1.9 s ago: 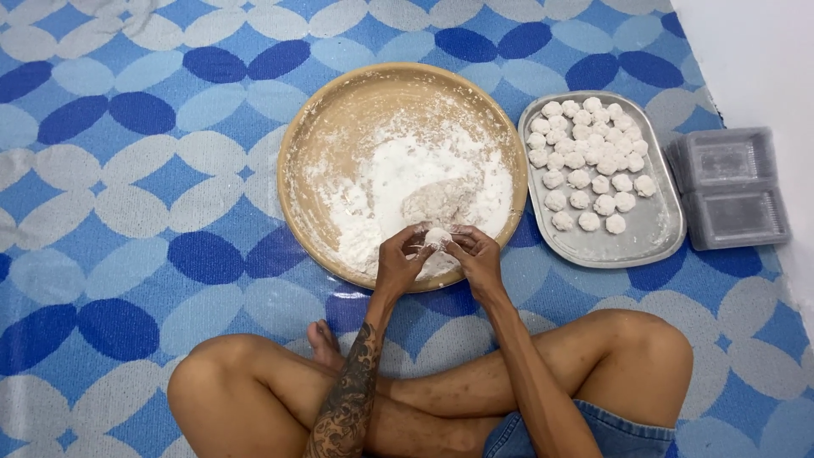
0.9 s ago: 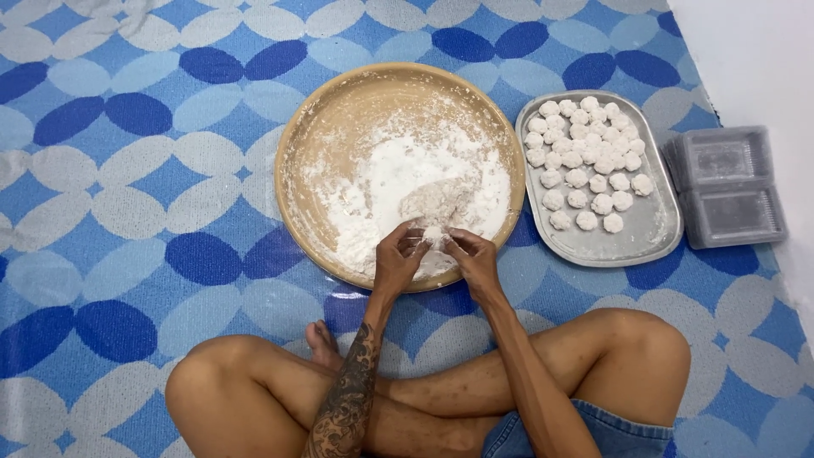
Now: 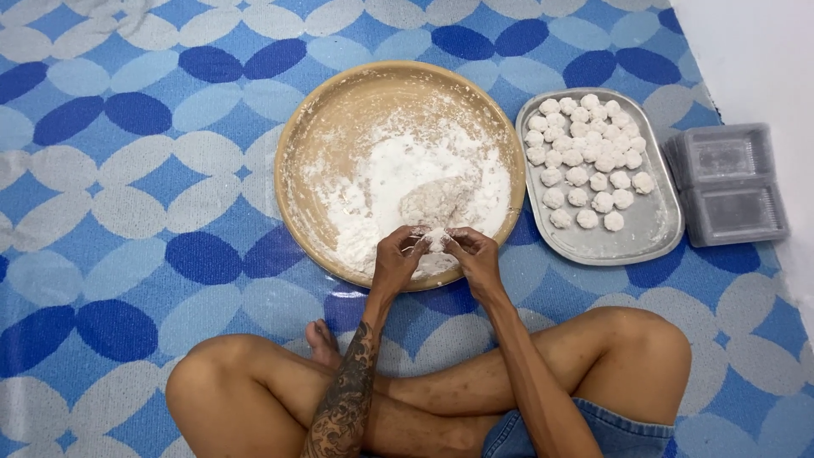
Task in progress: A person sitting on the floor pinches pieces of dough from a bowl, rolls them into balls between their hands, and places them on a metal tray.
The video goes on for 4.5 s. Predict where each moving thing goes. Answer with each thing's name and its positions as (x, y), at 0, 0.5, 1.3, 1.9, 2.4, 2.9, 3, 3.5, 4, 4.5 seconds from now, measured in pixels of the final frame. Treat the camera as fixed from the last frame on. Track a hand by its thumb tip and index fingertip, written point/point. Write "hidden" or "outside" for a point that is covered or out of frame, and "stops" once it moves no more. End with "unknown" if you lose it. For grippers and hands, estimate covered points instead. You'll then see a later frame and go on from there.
left hand: (429, 240)/(429, 232) (435, 240)/(433, 229) (432, 241)/(428, 229) (428, 249)/(425, 240) (427, 257)/(426, 247) (424, 259)/(426, 248) (423, 259)/(425, 249) (426, 257)/(425, 247) (425, 248)/(423, 240) (432, 234)/(429, 223)
right hand: (441, 241)/(445, 232) (441, 244)/(449, 232) (436, 244)/(443, 227) (437, 252)/(441, 239) (438, 257)/(442, 244) (434, 261)/(439, 245) (434, 260)/(439, 244) (436, 258)/(441, 244) (437, 249)/(442, 238) (443, 236)/(447, 223)

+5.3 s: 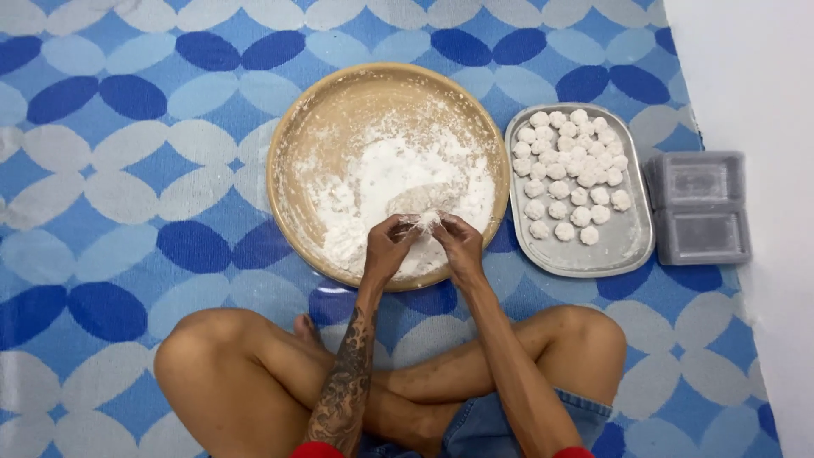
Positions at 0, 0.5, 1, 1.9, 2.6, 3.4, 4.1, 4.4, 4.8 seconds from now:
small flour-coated dough ball: (427, 221) (430, 218) (447, 215) (456, 207) (591, 232) (627, 238) stops
large beige dough lump: (424, 202) (424, 202) (424, 202) (424, 202) (424, 202) (424, 202) (424, 202) (439, 197) (439, 201)
left hand: (422, 228)/(418, 216) (425, 230)/(420, 208) (440, 220)/(440, 208) (452, 214)/(449, 197) (583, 233)/(584, 220) (569, 233)/(581, 223) (410, 219)/(421, 191) (412, 216)/(419, 191) (432, 236)/(429, 219)
right hand: (429, 222)/(434, 213) (432, 229)/(438, 213) (449, 225)/(460, 213) (460, 214)/(470, 200) (600, 237)/(607, 230) (623, 238)/(632, 226) (434, 237)/(442, 210) (434, 232)/(439, 202) (464, 221)/(456, 200)

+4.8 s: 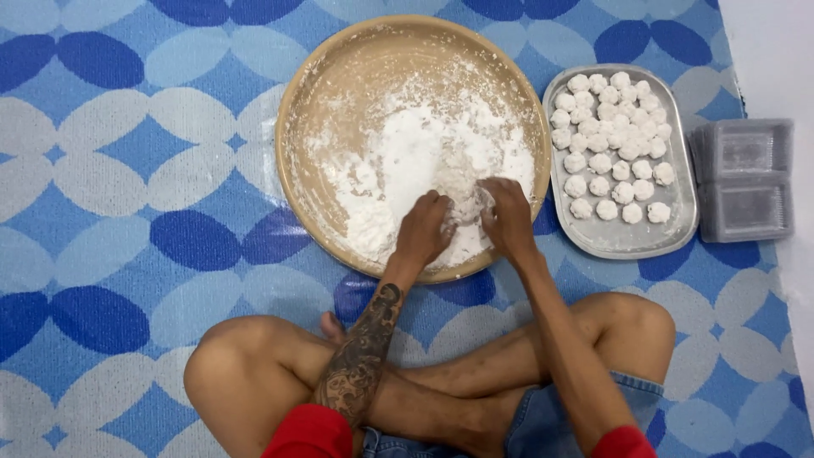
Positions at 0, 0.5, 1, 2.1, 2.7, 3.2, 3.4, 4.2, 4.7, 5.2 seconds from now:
large beige dough lump: (459, 187) (452, 188) (434, 209) (403, 223) (427, 194) (429, 185) (402, 195) (382, 212) (389, 216) (406, 196)
left hand: (452, 226)/(447, 207) (408, 204)/(412, 189) (400, 202)/(405, 182) (358, 197)/(366, 170) (360, 192)/(369, 167) (357, 190)/(364, 163) (347, 186)/(349, 158) (348, 186)/(349, 159) (364, 202)/(367, 184) (378, 196)/(392, 177)
right hand: (488, 209)/(479, 185) (442, 211)/(463, 182) (460, 220)/(453, 199) (419, 219)/(406, 206) (439, 178)/(438, 160) (433, 179)/(448, 157) (402, 199)/(422, 173) (406, 215)/(386, 203) (393, 239)/(383, 200) (418, 208)/(420, 188)

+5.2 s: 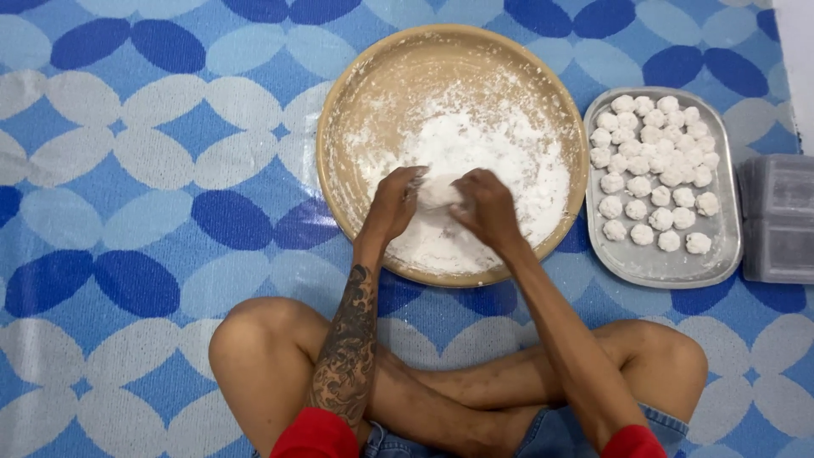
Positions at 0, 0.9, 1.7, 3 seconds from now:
large beige dough lump: (440, 192) (474, 195) (470, 195) (476, 198)
left hand: (413, 188)/(430, 170) (396, 185)/(406, 158) (412, 192)/(423, 171) (449, 216)/(468, 199)
right hand: (450, 206)/(454, 186) (432, 232)/(421, 220) (468, 226)/(458, 211) (490, 224)/(485, 195)

